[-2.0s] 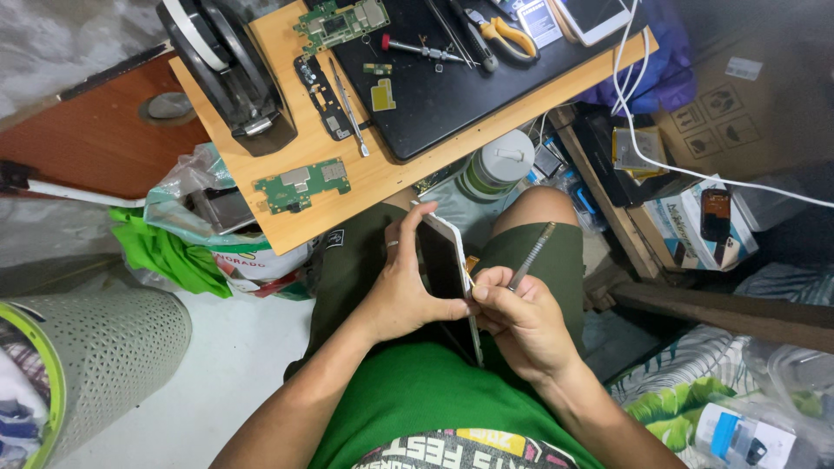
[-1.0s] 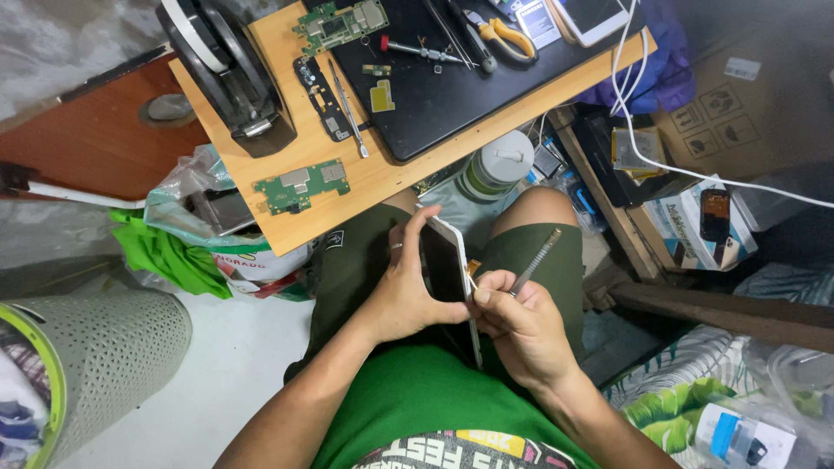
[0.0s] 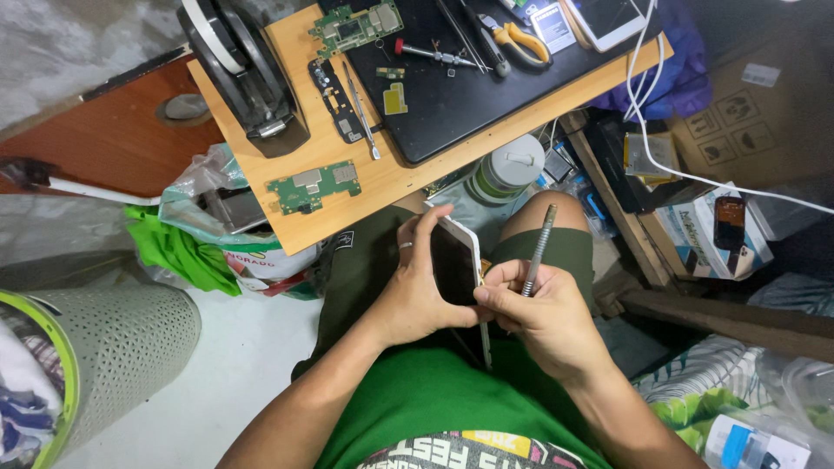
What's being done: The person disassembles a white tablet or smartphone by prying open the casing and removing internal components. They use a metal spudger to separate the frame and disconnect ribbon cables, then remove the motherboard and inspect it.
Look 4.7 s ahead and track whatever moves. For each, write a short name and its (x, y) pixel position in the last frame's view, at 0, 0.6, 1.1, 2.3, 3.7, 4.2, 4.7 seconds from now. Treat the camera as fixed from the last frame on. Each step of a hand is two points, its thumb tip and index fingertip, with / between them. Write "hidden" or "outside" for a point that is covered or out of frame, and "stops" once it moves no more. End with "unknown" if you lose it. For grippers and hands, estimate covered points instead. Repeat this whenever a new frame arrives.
white tablet frame: (465, 279) (464, 280) (466, 280) (402, 287) (445, 255) (451, 236) (450, 251)
metal pry tool with ribbed handle: (538, 255) (532, 254) (535, 255) (464, 29) (571, 164) (573, 147) (574, 164)
left hand: (480, 317)/(441, 203) (479, 317)/(438, 206) (479, 318)/(441, 208) (357, 256)/(435, 219) (389, 231)/(430, 231) (391, 245)/(420, 225) (419, 271)/(426, 245)
right hand: (484, 290)/(484, 290) (484, 287)/(483, 293) (487, 287)/(486, 292) (467, 49)/(470, 36) (514, 183)/(508, 185) (522, 164)/(520, 172) (518, 181)/(516, 187)

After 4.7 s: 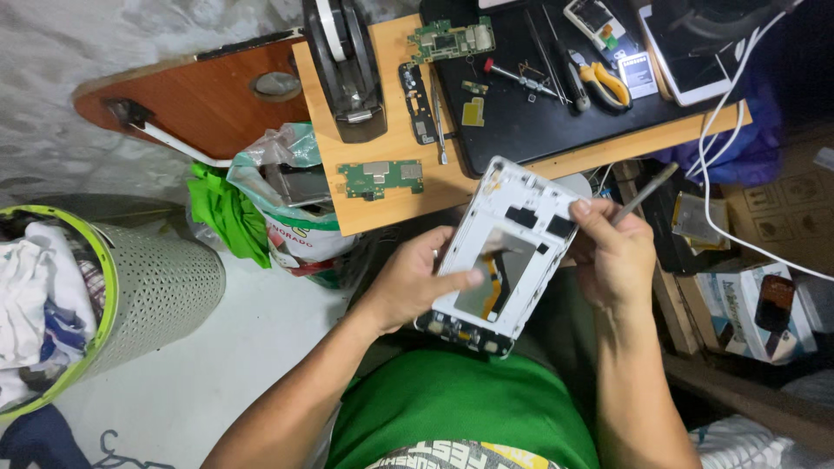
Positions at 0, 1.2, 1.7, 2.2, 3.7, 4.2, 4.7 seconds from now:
white tablet frame: (502, 258) (490, 256) (189, 155) (246, 188) (287, 196) (303, 192) (303, 192)
metal pry tool with ribbed handle: (639, 199) (587, 251) (633, 234) (621, 237) hidden hidden hidden
left hand: (473, 269)/(480, 247) (473, 269)/(452, 267) (179, 167)/(150, 149) (239, 185)/(224, 168) (288, 205)/(300, 223) (309, 222)/(297, 205) (370, 214)/(355, 172)
right hand: (580, 205)/(576, 211) (535, 254)/(544, 226) (584, 238)/(577, 223) (572, 249)/(568, 243) unknown

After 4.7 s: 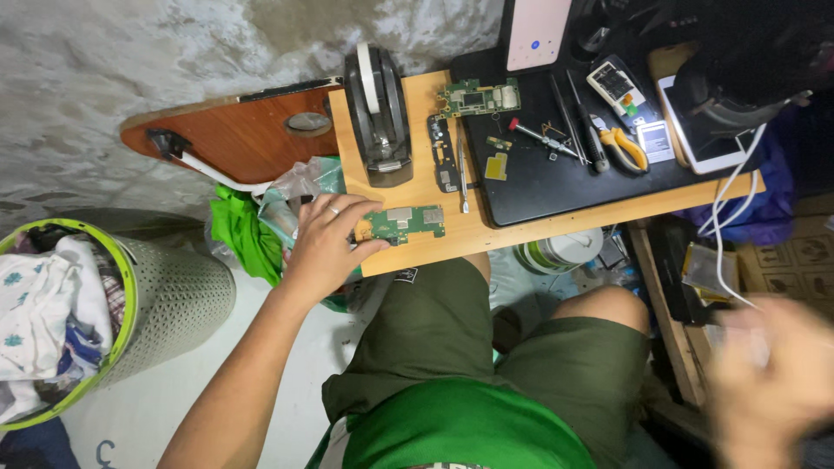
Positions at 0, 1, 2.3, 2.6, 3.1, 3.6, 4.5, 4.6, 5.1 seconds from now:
green motherboard: (404, 223) (553, 240) (549, 250) (557, 251) (560, 236) (560, 240) (553, 249) stops
small metal shield cover with yellow lining: hidden (531, 243) (538, 253) (543, 254) (552, 244) (551, 248) (547, 257) stops
left hand: (385, 249)/(375, 209) (504, 216)/(504, 241) (493, 238)/(516, 251) (497, 241)/(524, 254) (521, 252)/(531, 249) (536, 264)/(545, 251) (536, 268)/(537, 270) (534, 267)/(535, 270) (516, 271)/(511, 278)

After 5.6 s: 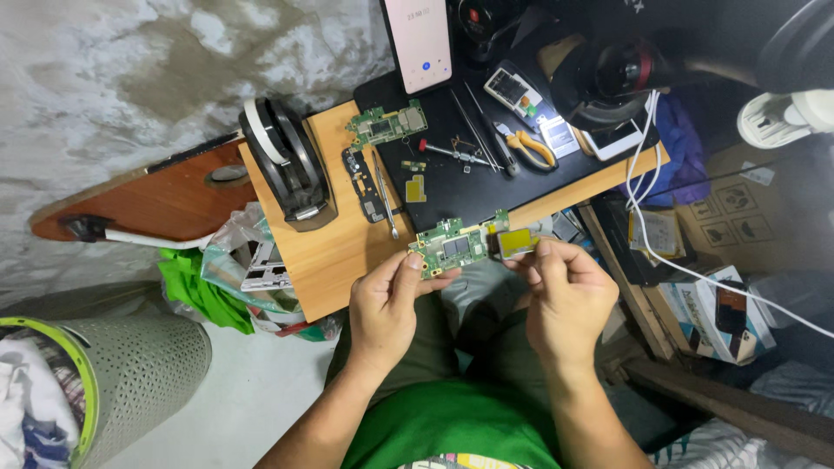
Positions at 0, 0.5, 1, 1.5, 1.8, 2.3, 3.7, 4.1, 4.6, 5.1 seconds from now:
green motherboard: (459, 245) (470, 244) (481, 241) (485, 243) (485, 243) (485, 244) (447, 217) (452, 220) (460, 221) (469, 230)
small metal shield cover with yellow lining: (515, 242) (524, 239) (540, 240) (548, 244) (547, 244) (547, 244) (284, 279) hidden hidden hidden
left hand: (415, 256)/(439, 262) (422, 254)/(451, 255) (425, 246)/(457, 252) (430, 246)/(461, 250) (428, 246)/(460, 248) (428, 246)/(460, 248) (409, 237)/(422, 228) (416, 239)/(423, 227) (436, 250)/(439, 241) (448, 260)/(450, 241)
right hand: (545, 245)/(533, 244) (557, 241)/(542, 242) (574, 244)/(560, 243) (582, 248)/(567, 246) (581, 247)/(565, 246) (581, 247)/(567, 246) (303, 274)/(301, 260) (272, 271)/(264, 259) (511, 230)/(512, 218) (490, 232)/(488, 213)

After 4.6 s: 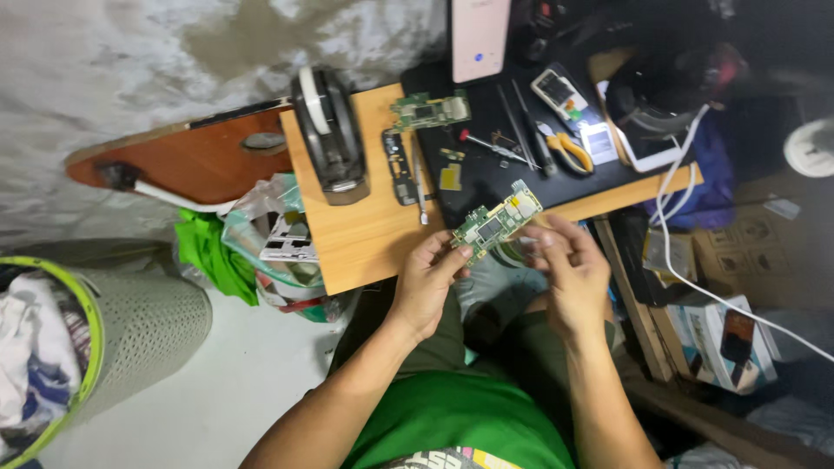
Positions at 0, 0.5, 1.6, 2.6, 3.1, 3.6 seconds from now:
green motherboard: (496, 221) (504, 232) (468, 207) (491, 224) (494, 230) (485, 207)
left hand: (469, 248)/(472, 239) (481, 259)/(483, 241) (457, 232)/(458, 218) (478, 246)/(477, 230) (487, 253)/(489, 241) (476, 236)/(475, 220)
right hand: (546, 237)/(547, 226) (526, 236)/(525, 217) (519, 253)/(520, 237) (550, 275)/(558, 281) (554, 291)/(548, 281) (589, 302)/(598, 299)

